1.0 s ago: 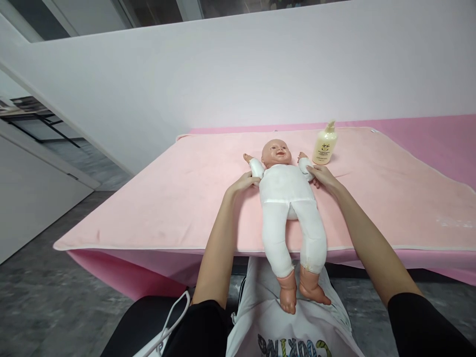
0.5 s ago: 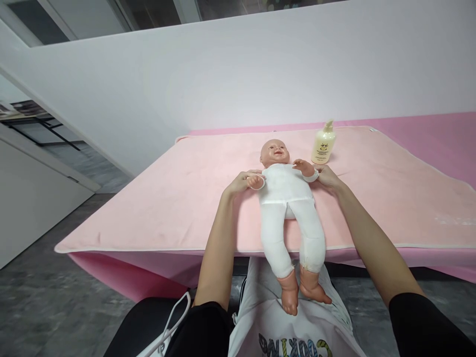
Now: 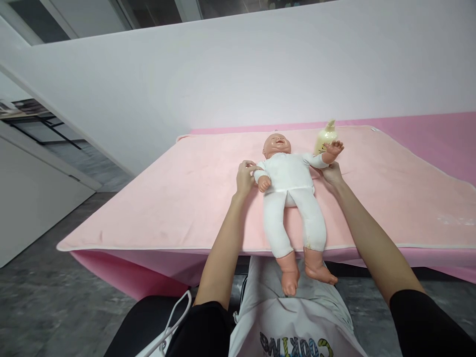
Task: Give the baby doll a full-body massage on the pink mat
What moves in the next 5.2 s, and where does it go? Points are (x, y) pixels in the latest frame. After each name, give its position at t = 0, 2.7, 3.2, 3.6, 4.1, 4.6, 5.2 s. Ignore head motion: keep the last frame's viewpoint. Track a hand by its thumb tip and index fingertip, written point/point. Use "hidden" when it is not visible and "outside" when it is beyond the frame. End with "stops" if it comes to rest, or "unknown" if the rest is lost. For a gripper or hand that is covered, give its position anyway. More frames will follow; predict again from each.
baby doll with white cloth body: (288, 185) (288, 188) (287, 188) (284, 189) (284, 194) (285, 195) (287, 190)
left hand: (256, 173)/(262, 170) (263, 167)/(262, 175) (262, 165)/(262, 174) (260, 166)/(261, 174) (261, 166)/(259, 175) (264, 175)/(261, 175) (258, 175)/(262, 171)
right hand: (311, 163)/(313, 157) (314, 163)/(310, 161) (307, 167)/(308, 169) (306, 161)/(310, 171) (307, 162)/(311, 173) (304, 174)/(306, 169) (305, 161)/(305, 163)

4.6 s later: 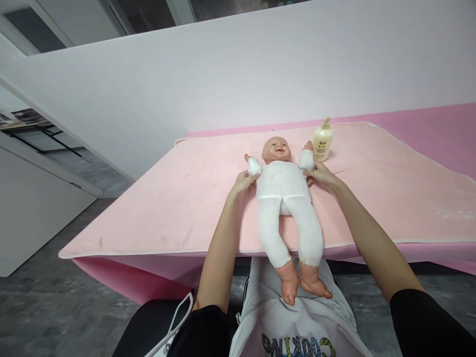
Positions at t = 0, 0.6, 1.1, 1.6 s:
right hand: (301, 173)/(303, 168) (302, 160)/(302, 161) (305, 179)/(307, 177) (301, 168)/(304, 169)

